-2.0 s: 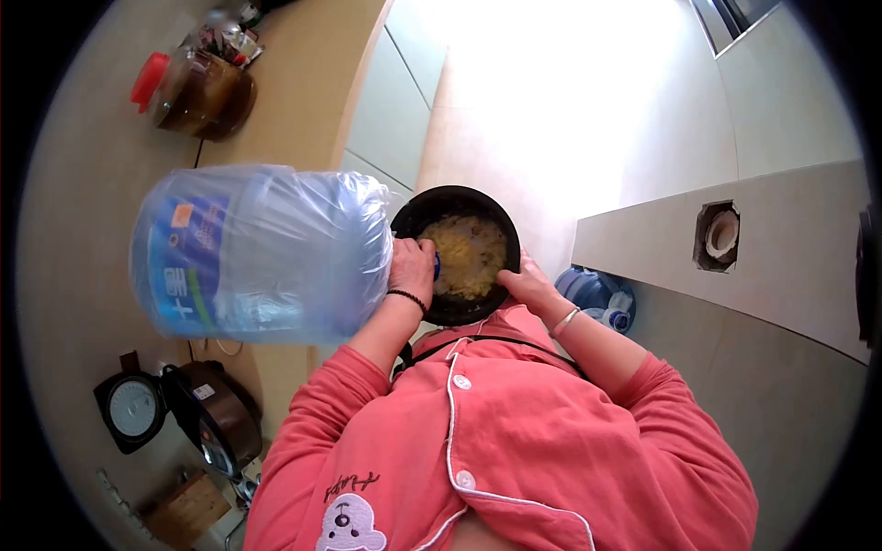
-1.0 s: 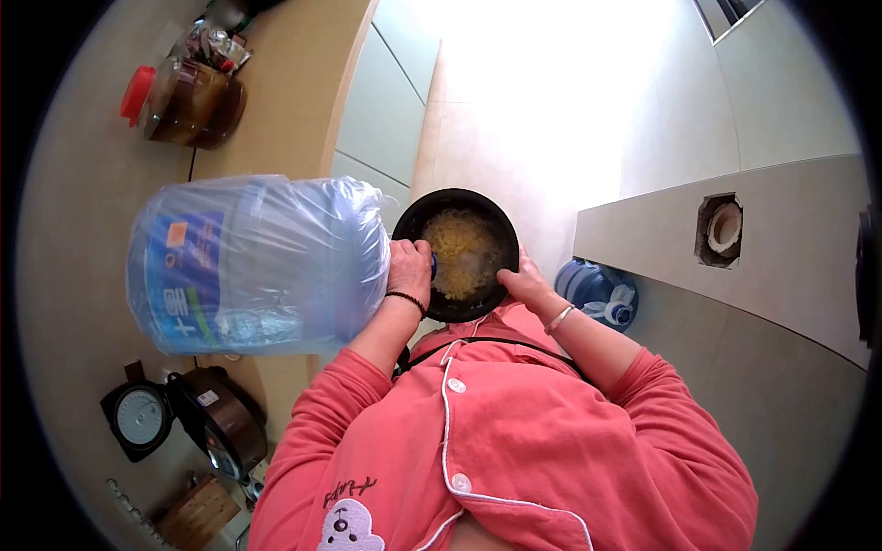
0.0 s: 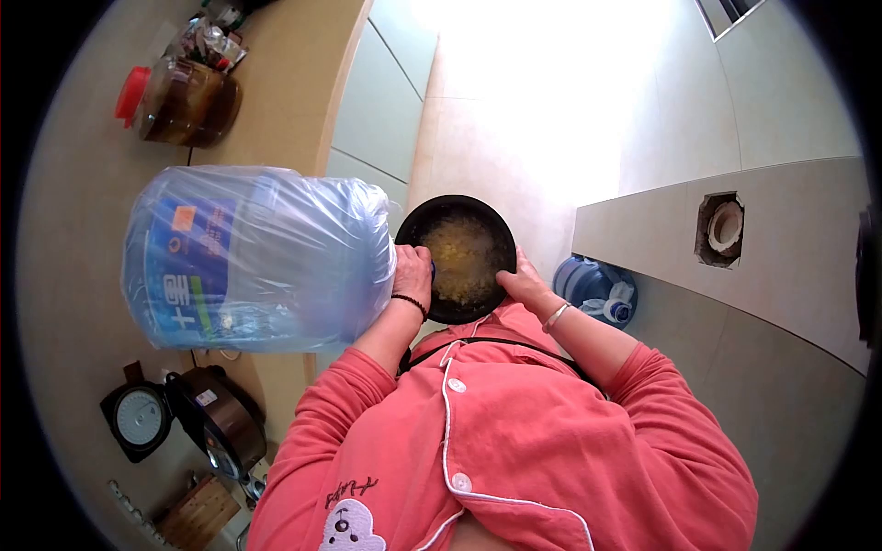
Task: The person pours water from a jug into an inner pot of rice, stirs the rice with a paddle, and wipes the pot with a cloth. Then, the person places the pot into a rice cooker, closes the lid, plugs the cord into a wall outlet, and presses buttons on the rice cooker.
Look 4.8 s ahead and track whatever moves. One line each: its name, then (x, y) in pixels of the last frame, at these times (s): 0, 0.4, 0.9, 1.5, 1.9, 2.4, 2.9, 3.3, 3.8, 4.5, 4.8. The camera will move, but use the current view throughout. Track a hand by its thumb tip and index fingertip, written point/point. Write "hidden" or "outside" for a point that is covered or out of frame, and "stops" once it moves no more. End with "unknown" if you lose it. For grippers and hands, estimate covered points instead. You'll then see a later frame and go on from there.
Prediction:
large blue water jug in plastic wrap: (265, 259) (266, 254) (258, 264) (190, 254) (159, 269) (170, 268) (172, 263) (164, 269) (171, 205) (184, 164) (182, 169)
black inner pot of rice: (455, 259) (452, 258) (433, 256) (360, 260) (310, 278) (267, 294) stops
left hand: (417, 266)/(411, 253) (417, 268)/(415, 258) (375, 259)/(381, 249) (178, 264)/(148, 223) (82, 273)/(70, 267) (94, 295)/(82, 295) (162, 361)/(169, 352) (143, 342)/(143, 335) (138, 292)/(130, 303) (252, 444)/(247, 441) (239, 486)/(236, 488)
right hand: (499, 272)/(513, 247) (496, 273)/(506, 248) (482, 275)/(481, 250) (412, 279)/(412, 276) unknown

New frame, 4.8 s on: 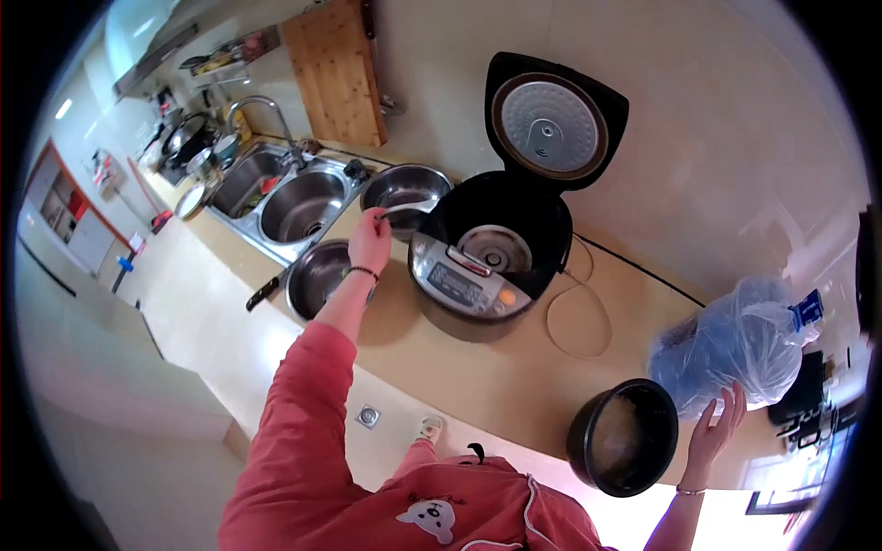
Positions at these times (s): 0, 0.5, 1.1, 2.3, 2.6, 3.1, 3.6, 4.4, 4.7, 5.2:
black inner pot of rice: (623, 438) (621, 438) (615, 431) (635, 426) (622, 421) (622, 419) (619, 419) (613, 421) (612, 420) (620, 416)
white rice paddle: (409, 208) (419, 206) (377, 231) (667, 422) (651, 406) (637, 405) (642, 409) (626, 423) (638, 423) (672, 393)
left hand: (388, 226)/(384, 216) (399, 209)/(398, 207) (367, 264)/(378, 258) (609, 439)/(606, 427) (581, 414)/(582, 388) (582, 407)/(588, 383) (580, 404)/(586, 380) (582, 390)/(586, 373) (578, 393)/(584, 375) (575, 426)/(582, 401)
right hand: (719, 400)/(728, 388) (650, 462)/(665, 452) (651, 453)/(658, 443) (648, 466)/(653, 446) (639, 439)/(638, 426) (626, 429)/(623, 422) (634, 438)/(630, 435) (622, 439)/(618, 436) (629, 450)/(622, 443) (649, 430)/(651, 414)

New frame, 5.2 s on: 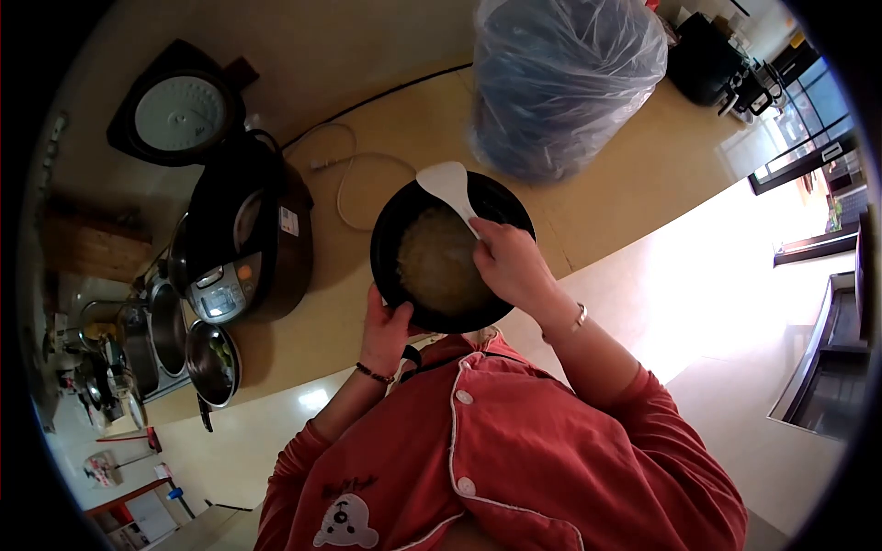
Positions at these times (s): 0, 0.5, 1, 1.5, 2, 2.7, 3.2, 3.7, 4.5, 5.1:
white rice paddle: (453, 196) (436, 228) (449, 242) (466, 248) (458, 254) (490, 223) (468, 208) (476, 243) (481, 243) (491, 255)
left hand: (410, 306)/(398, 276) (413, 307)/(397, 285) (390, 300)/(385, 291) (388, 278)/(378, 262) (391, 284)/(379, 262) (400, 300)/(376, 265) (397, 293)/(375, 258) stops
right hand: (484, 249)/(473, 228) (465, 260)/(459, 251) (495, 269)/(485, 256) (505, 265)/(504, 260) (478, 275)/(484, 271) (535, 244)/(530, 244) (509, 229)/(506, 227) (493, 219)/(493, 220) (489, 209)/(489, 205) (512, 226)/(513, 225)

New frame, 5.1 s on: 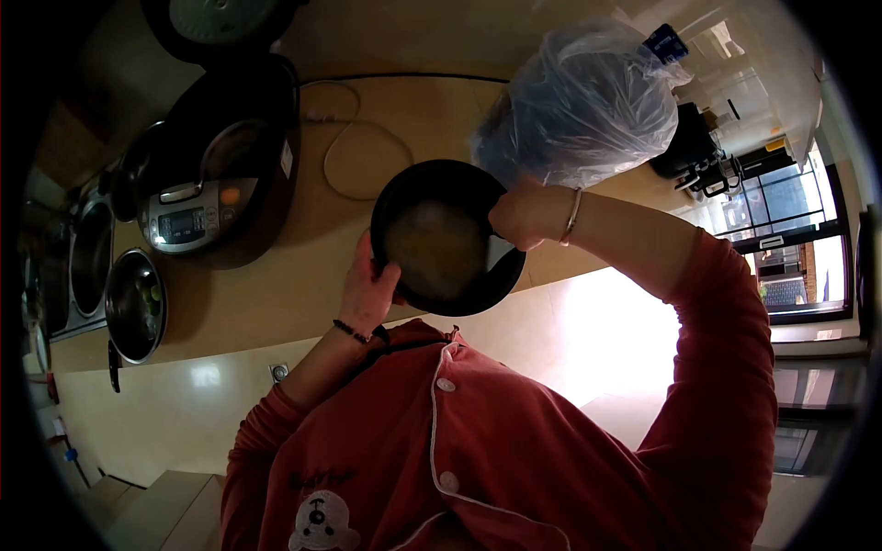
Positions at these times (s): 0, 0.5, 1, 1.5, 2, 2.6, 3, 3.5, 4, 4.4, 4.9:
black inner pot of rice: (448, 238) (449, 238) (449, 237) (451, 238) (453, 237) (451, 237) (451, 237) (452, 237) (452, 238) (454, 236) (425, 241)
white rice paddle: (499, 249) (510, 248) (459, 231) (458, 252) (458, 258) (476, 233) (463, 242) (445, 247) (463, 250) (529, 185) hidden
left hand: (395, 264)/(380, 229) (395, 263)/(381, 227) (396, 262)/(380, 226) (396, 261)/(381, 227) (395, 264)/(380, 227) (395, 264)/(381, 228) (395, 264)/(381, 228) (395, 264)/(380, 228) (395, 262)/(380, 226) (396, 266)/(382, 228) (376, 278)/(357, 245)
right hand: (527, 228)/(525, 228) (529, 221)/(534, 222) (494, 246)/(496, 245) (479, 257)/(479, 253) (477, 273)/(481, 275) (502, 244)/(501, 242) (499, 253)/(495, 249) (477, 260)/(479, 259) (502, 270)/(502, 268) (554, 231)/(548, 225) (488, 229)/(484, 224)

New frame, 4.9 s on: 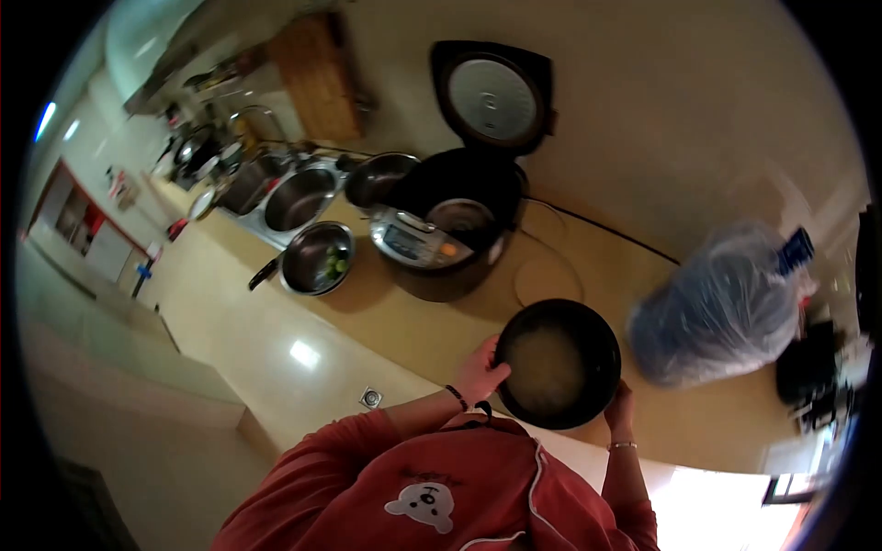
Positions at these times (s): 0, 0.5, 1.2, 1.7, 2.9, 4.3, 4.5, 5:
gray-brown cloth: hidden hidden hidden hidden hidden hidden (209, 167) (210, 138)
left hand: (509, 364)/(510, 335) (504, 360)/(502, 334) (421, 364)/(429, 359) (262, 337)/(271, 335) (197, 233)/(201, 231) (226, 156)/(226, 159) (222, 153)/(222, 155) (208, 140)/(207, 137)
right hand: (608, 384)/(608, 378) (586, 382)/(593, 367) (668, 370)/(673, 366) (279, 300)/(282, 304) (214, 261)/(217, 268) (199, 228)/(201, 232) (199, 224)/(202, 228) (199, 219)/(202, 223)

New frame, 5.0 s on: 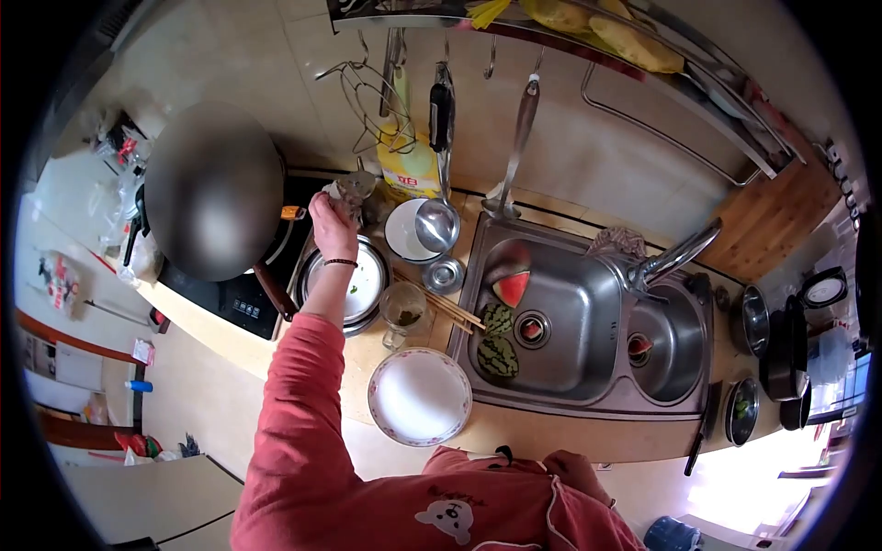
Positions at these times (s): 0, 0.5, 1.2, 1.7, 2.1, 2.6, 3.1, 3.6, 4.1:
gray-brown cloth: (346, 197) (321, 200) (709, 504) (744, 513) (758, 497) (776, 473) (814, 424) (809, 380) (807, 421)
left hand: (337, 204)/(326, 193) (276, 211)/(287, 171) (711, 470)/(712, 468) (733, 536)/(735, 529) (746, 513)/(757, 500) (772, 472)/(777, 465) (800, 406)/(801, 396) (797, 386)/(797, 377) (795, 391)/(795, 384)
right hand: (547, 464)/(549, 463) (563, 467)/(564, 466) (725, 517)/(725, 505) (737, 528)/(738, 513) (757, 496)/(757, 489) (777, 478)/(773, 480) (814, 425)/(815, 423) (808, 386)/(808, 379) (807, 420)/(808, 413)

